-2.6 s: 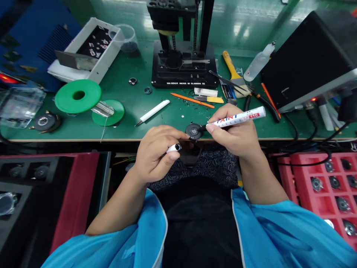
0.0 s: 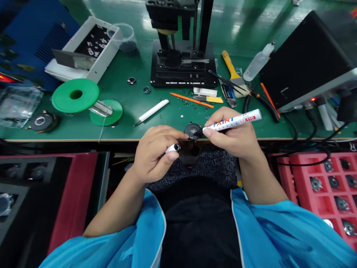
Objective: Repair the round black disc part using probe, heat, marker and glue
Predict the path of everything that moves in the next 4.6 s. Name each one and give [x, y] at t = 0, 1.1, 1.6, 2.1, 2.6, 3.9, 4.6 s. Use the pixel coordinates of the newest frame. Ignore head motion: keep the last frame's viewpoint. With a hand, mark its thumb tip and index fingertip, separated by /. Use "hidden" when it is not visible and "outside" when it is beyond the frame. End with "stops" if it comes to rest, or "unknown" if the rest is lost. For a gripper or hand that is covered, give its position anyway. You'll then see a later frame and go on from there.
white paint marker: [230, 123] [234, 119] [238, 117] [218, 135] [211, 113] [137, 92] [140, 86]
white marker cap: [173, 149] [173, 148] [171, 145] [177, 142] [168, 137] [91, 87] [91, 87]
flat silver bar with white tip: [205, 92] [205, 92] [205, 92] [205, 92] [205, 92] [200, 93] [206, 78]
left hand: [180, 154]/[182, 151] [179, 152]/[181, 151] [181, 149]/[180, 147] [190, 145]/[185, 142] [177, 137]/[172, 141] [196, 140]/[192, 125] [132, 101]/[131, 94]
right hand: [202, 131]/[208, 132] [206, 126]/[211, 129] [210, 119]/[216, 117] [188, 144]/[199, 139] [186, 144]/[196, 127] [205, 96]/[203, 95] [209, 84]/[210, 81]

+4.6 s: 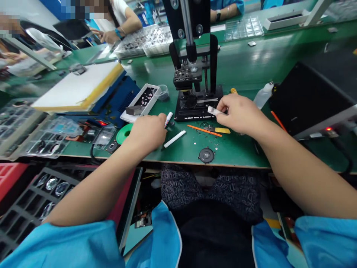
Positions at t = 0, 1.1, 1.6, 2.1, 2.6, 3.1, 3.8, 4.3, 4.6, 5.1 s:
round black disc part: [206, 155] [207, 154] [205, 113] [201, 115] [201, 113] [201, 112] [201, 110] stops
white paint marker: [168, 121] [150, 113] stops
flat silver bar with white tip: [215, 112] [213, 107] [214, 104] [206, 113] [206, 111] [205, 111] [206, 109] [205, 111] [210, 105] [214, 100]
left hand: [162, 131]/[162, 126] [207, 162]/[207, 153] [208, 122]/[204, 107] [205, 124]/[201, 108] [205, 121]/[198, 106] [205, 121]/[198, 106] [205, 120]/[199, 104] stops
right hand: [219, 116]/[219, 114] [217, 112]/[213, 110] [218, 110]/[209, 104] [209, 116]/[200, 112] [210, 114]/[200, 110] [210, 113]/[201, 107] [210, 113]/[200, 109] [212, 112]/[202, 109] [214, 108]/[204, 104] [218, 104]/[207, 100]

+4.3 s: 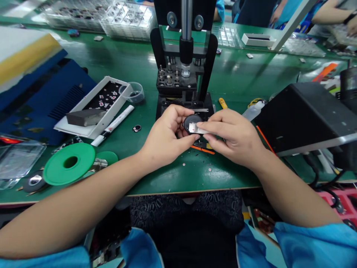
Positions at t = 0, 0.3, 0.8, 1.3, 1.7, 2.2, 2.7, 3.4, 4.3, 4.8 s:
round black disc part: [192, 124] [192, 123] [192, 123] [192, 122] [192, 121] [191, 122] [192, 124] [187, 118] [190, 125] [188, 120]
flat silver bar with white tip: [201, 130] [209, 123] [213, 117] [222, 112] [215, 132] [215, 120] [218, 122] [217, 128] [212, 140] [212, 140]
thin black tweezers probe: hidden hidden hidden hidden hidden hidden hidden hidden [226, 112] [225, 128]
left hand: [199, 137]/[192, 117] [198, 136]/[191, 116] [199, 136]/[191, 116] [197, 136]/[191, 115] [197, 136]/[191, 114] [197, 137]/[192, 114] [197, 137]/[192, 117] [197, 132]/[187, 109] [200, 139]/[198, 115] [201, 138]/[194, 107]
right hand: [209, 131]/[197, 127] [213, 127]/[202, 121] [217, 122]/[205, 117] [224, 118]/[218, 112] [216, 134]/[218, 133] [218, 125]/[218, 123] [217, 125]/[208, 125] [220, 129]/[217, 127] [219, 127]/[227, 122] [212, 142]/[217, 141]

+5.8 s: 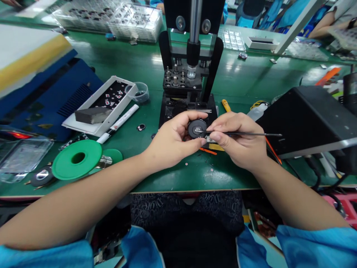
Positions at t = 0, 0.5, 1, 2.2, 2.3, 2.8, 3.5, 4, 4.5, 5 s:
thin black tweezers probe: [240, 133] [238, 136] [237, 135] [233, 139] [232, 141] [234, 138] [236, 137] [238, 139] stops
left hand: [210, 144]/[207, 117] [212, 145]/[207, 121] [212, 145]/[208, 124] [215, 148]/[201, 121] [215, 148]/[200, 120] [212, 146]/[198, 121] [214, 144]/[194, 122] [211, 143]/[197, 124] stops

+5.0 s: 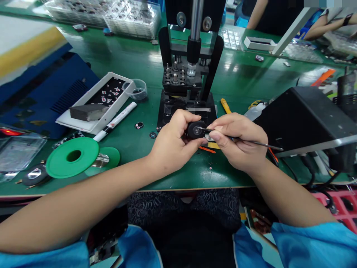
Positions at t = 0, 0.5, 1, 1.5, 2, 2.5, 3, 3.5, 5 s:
round black disc part: [196, 130] [197, 132] [197, 133] [197, 134] [198, 132] [198, 132] [200, 135] stops
thin black tweezers probe: [239, 139] [239, 143] [239, 140] [240, 144] [251, 127] [250, 126] [231, 139] [225, 139] [227, 136]
left hand: [206, 140]/[197, 122] [198, 139]/[198, 123] [196, 139]/[199, 124] [196, 139]/[198, 125] [207, 145]/[200, 126] [209, 146]/[199, 125] [203, 144]/[206, 127] [200, 146]/[207, 131] [202, 148]/[208, 132]
right hand: [206, 136]/[213, 142] [205, 138]/[212, 147] [206, 135]/[211, 144] [205, 136]/[212, 146] [219, 124]/[226, 130] [217, 126]/[223, 127] [208, 129]/[208, 126] [203, 135]/[206, 132] [205, 135]/[209, 130]

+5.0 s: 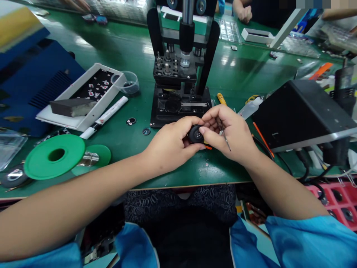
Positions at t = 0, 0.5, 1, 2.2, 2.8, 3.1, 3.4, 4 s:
left hand: [198, 145]/[203, 128] [199, 145]/[205, 127] [210, 148]/[204, 124] [210, 148]/[204, 123] [206, 145]/[206, 119] [205, 145]/[206, 119] [208, 147]/[206, 120] [212, 146]/[206, 121]
right hand: [200, 131]/[204, 126] [201, 131]/[205, 124] [203, 126]/[205, 121] stops

